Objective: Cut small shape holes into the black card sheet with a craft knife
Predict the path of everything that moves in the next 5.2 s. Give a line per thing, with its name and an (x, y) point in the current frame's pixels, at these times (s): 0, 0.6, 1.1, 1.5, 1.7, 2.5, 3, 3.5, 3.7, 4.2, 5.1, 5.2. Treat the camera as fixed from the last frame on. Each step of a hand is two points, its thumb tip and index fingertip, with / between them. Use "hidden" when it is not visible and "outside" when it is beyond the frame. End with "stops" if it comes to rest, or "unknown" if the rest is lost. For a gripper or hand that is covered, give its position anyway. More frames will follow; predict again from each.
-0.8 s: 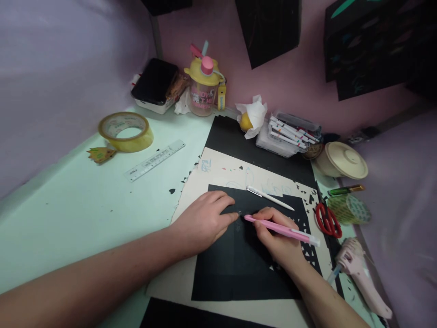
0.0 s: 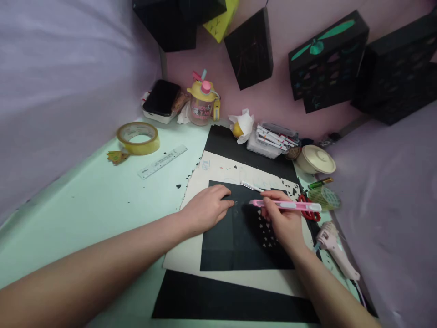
pink pen-style craft knife: (285, 205) (268, 219) (266, 220) (263, 226) (261, 228) (260, 231) (261, 229) (260, 230) (261, 230) (262, 228) (256, 236) (256, 236)
right hand: (264, 198)/(262, 197) (249, 207)/(250, 213) (247, 207)/(247, 213) (245, 210)/(245, 213) (244, 212)/(243, 213) (243, 213)/(242, 218) (243, 211)/(244, 216) (244, 212)/(243, 217) (244, 212)/(244, 217) (244, 212)/(244, 214) (242, 215)/(240, 219) (242, 215)/(240, 219)

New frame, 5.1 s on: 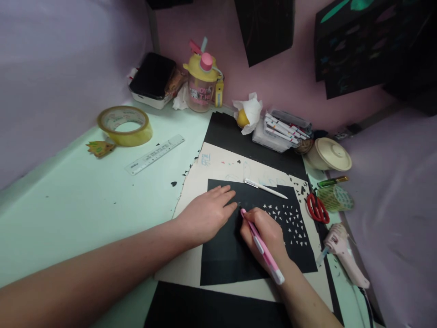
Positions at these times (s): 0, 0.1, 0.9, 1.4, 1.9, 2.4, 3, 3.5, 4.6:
pink pen-style craft knife: (262, 245) (262, 245) (262, 242) (275, 230) (274, 229) (272, 227) (273, 223) stops
right hand: (246, 219)/(243, 224) (246, 220)/(243, 225) (246, 219)/(245, 224) (252, 215)/(250, 212) stops

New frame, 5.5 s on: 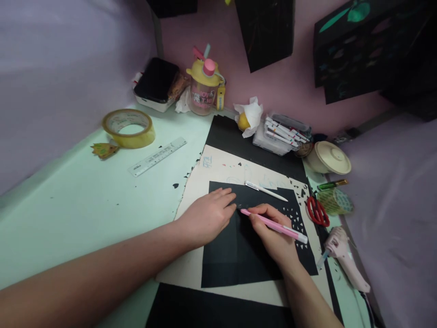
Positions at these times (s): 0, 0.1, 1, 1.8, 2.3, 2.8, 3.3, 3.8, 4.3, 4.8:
pink pen-style craft knife: (273, 225) (273, 224) (274, 221) (274, 225) (274, 224) (291, 216) (274, 208) (273, 207) stops
right hand: (252, 215)/(250, 216) (252, 215)/(249, 216) (253, 210)/(251, 210) (252, 212)/(250, 214) (253, 211)/(250, 214) (262, 209)/(260, 209) (254, 207)/(253, 208) stops

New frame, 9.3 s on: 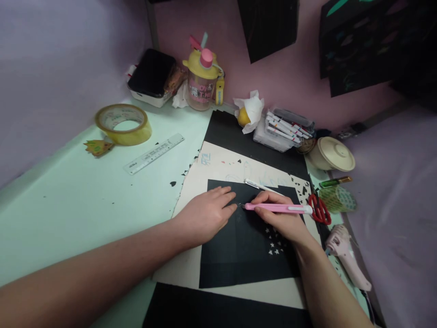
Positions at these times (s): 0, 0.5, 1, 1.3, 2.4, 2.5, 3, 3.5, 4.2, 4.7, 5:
pink pen-style craft knife: (277, 208) (276, 206) (275, 203) (276, 202) (257, 213) (258, 213) (258, 212) (263, 210) (298, 207) (278, 210) (277, 208)
right hand: (256, 208)/(254, 207) (256, 207)/(253, 206) (255, 208)/(252, 205) (256, 205)/(254, 203) (245, 208)/(241, 193) (245, 207)/(241, 193) (245, 206)/(243, 192) (247, 203)/(248, 189) (287, 190)/(278, 179) (258, 209)/(256, 207) (257, 211)/(252, 209)

